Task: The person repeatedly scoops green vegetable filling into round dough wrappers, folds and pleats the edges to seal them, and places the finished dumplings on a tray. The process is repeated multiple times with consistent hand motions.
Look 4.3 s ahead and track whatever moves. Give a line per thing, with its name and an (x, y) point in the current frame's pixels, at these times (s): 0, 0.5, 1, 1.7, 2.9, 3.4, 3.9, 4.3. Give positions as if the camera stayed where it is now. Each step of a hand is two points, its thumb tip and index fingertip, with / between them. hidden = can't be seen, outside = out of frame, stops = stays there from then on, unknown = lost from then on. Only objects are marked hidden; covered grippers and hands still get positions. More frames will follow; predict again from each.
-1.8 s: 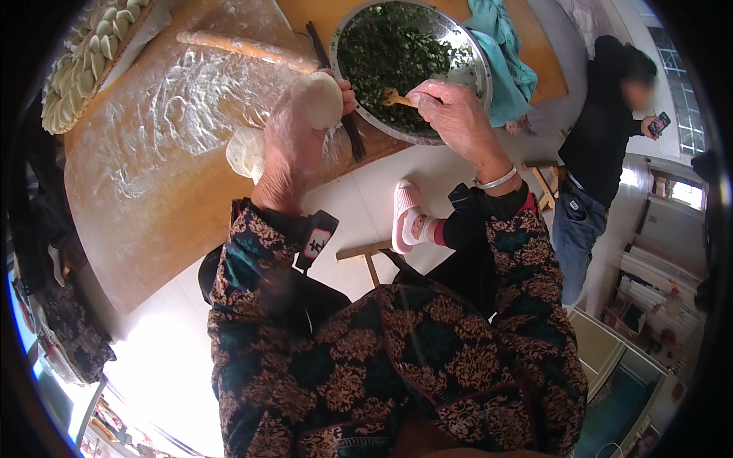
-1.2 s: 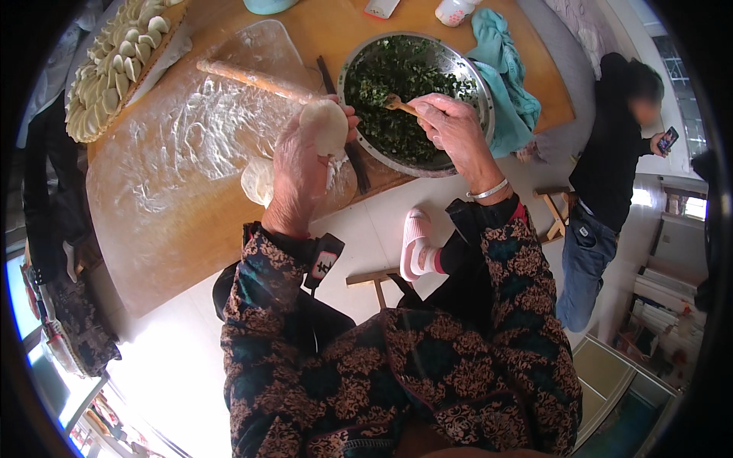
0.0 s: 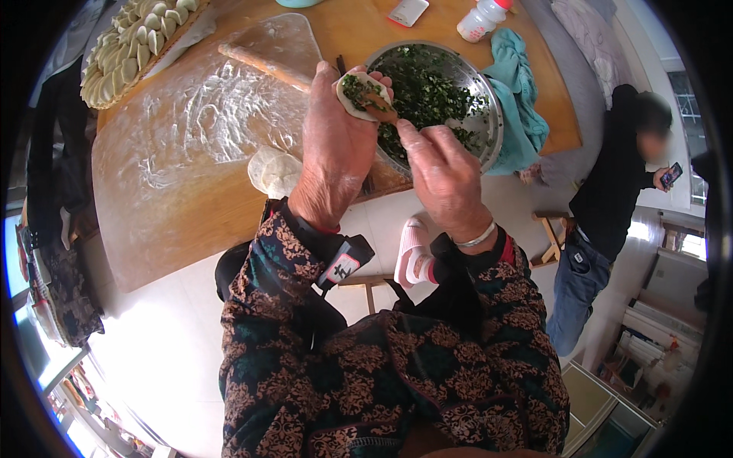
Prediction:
small wooden spatula: (393, 119) (396, 113) (436, 123) (432, 134) (411, 134) (395, 141) (410, 121) (466, 97)
round dough wrapper: (362, 95) (366, 97) (327, 94) (342, 130) (354, 134) (351, 135) (339, 136) (366, 110)
left hand: (315, 68)/(366, 67) (308, 70)/(371, 68) (278, 75)/(329, 67) (350, 119)/(340, 105) (323, 106)/(359, 100) (324, 111)/(354, 106) (308, 112)/(342, 110) (323, 77)/(377, 73)
right hand: (414, 150)/(404, 122) (419, 140)/(405, 113) (450, 138)/(447, 125) (442, 144)/(442, 134) (420, 143)/(420, 134) (410, 151)/(407, 139) (427, 128)/(417, 120) (479, 113)/(476, 99)

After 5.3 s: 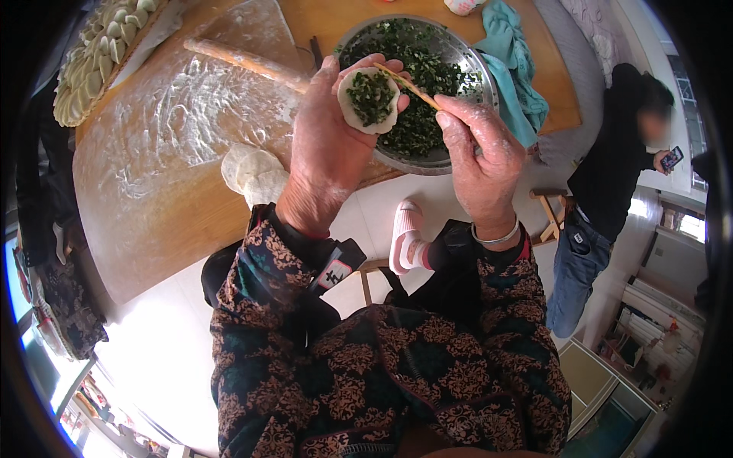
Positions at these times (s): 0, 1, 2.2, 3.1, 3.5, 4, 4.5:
small wooden spatula: (425, 97) (423, 101) hidden (414, 136) stops
round dough wrapper: (369, 100) (354, 87) (353, 86) (398, 106) (403, 118) (402, 117) (406, 81)
left hand: (323, 60)/(381, 58) (298, 56)/(358, 48) (294, 53)/(362, 48) (388, 78)/(427, 75) (431, 140)/(429, 84) (434, 135)/(431, 76) (392, 86)/(401, 52)
right hand: (443, 115)/(442, 97) (444, 122)/(436, 103) (391, 120)/(363, 96) (410, 103)/(404, 92) (415, 113)/(415, 87) (419, 105)/(426, 97) (461, 88)/(469, 68)

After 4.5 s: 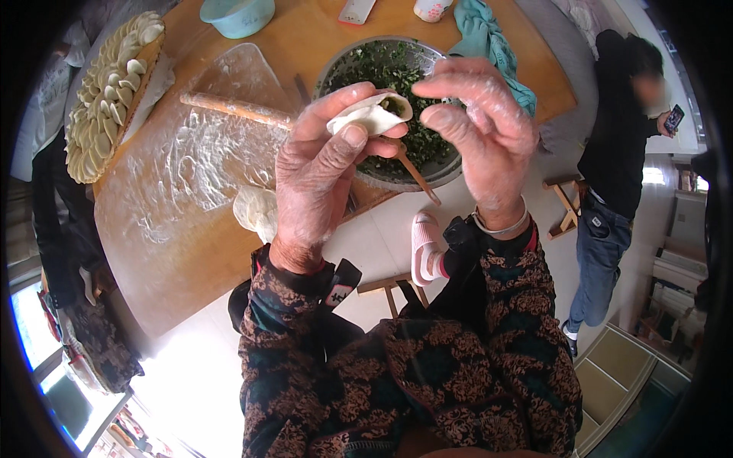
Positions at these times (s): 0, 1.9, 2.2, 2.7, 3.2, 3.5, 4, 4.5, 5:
round dough wrapper: (370, 116) (346, 128) (344, 118) (353, 137) (363, 130) (370, 123) (369, 124) (369, 125) (364, 130)
left hand: (355, 126)/(364, 86) (351, 133)/(354, 102) (361, 128)/(354, 89) (383, 147)/(382, 115) (379, 142)/(384, 115) (376, 136)/(380, 108) (373, 135)/(377, 106) (375, 135)/(381, 110) (375, 137)/(376, 105)
right hand: (421, 112)/(423, 92) (363, 118)/(360, 110) (360, 115)/(363, 97) (357, 137)/(354, 127) (350, 144)/(337, 121) (352, 136)/(342, 118) (353, 129)/(350, 121) (354, 134)/(349, 126) (360, 137)/(349, 127)

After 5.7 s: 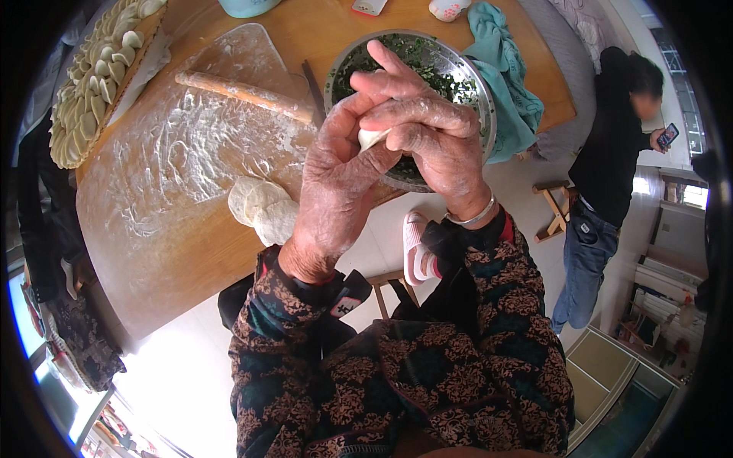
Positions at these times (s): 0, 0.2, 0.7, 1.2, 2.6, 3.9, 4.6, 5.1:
small wooden spatula: (419, 163) (419, 163) (419, 163) (419, 163) (419, 163) (419, 163) (419, 163) (389, 138)
round dough wrapper: (373, 136) (377, 129) (371, 132) (308, 144) outside hidden hidden hidden
round dough wrapper: (277, 222) (277, 222) (277, 222) (277, 222) (277, 222) (271, 238) (202, 206) (217, 189)
left hand: (393, 136)/(385, 90) (396, 140)/(380, 81) (397, 146)/(388, 87) (197, 123)/(316, 90) (129, 202)/(135, 174) (182, 152)/(196, 132) (222, 154)/(248, 131) (237, 154)/(251, 136)
right hand: (376, 157)/(362, 112) (385, 148)/(385, 91) (401, 123)/(392, 111) (337, 150)/(289, 119) (158, 12)/outside (302, 200)/(295, 190) (382, 138)/(388, 118) (397, 141)/(397, 130)

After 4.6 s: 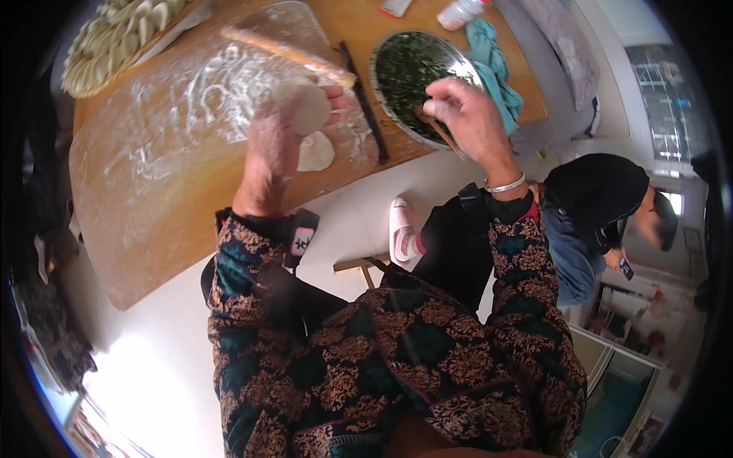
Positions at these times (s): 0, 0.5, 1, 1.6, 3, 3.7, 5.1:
small wooden spatula: (439, 129) (425, 111) (422, 95) (392, 93) (399, 88) (398, 118) (350, 94)
round dough wrapper: (301, 108) (330, 94) (364, 104) (344, 102) (293, 66) (291, 75) (311, 67)
left hand: (298, 86)/(319, 77) (305, 93)/(315, 84) (336, 113)/(347, 110) (334, 115)/(343, 111) (247, 57)/(299, 47) (240, 66)/(284, 59) (282, 59)/(329, 55)
right hand: (428, 107)/(431, 94) (429, 116)/(429, 108) (427, 99)/(424, 95) (399, 94)/(391, 97) (414, 100)/(405, 83) (406, 117)/(401, 114) (377, 126)/(356, 95)

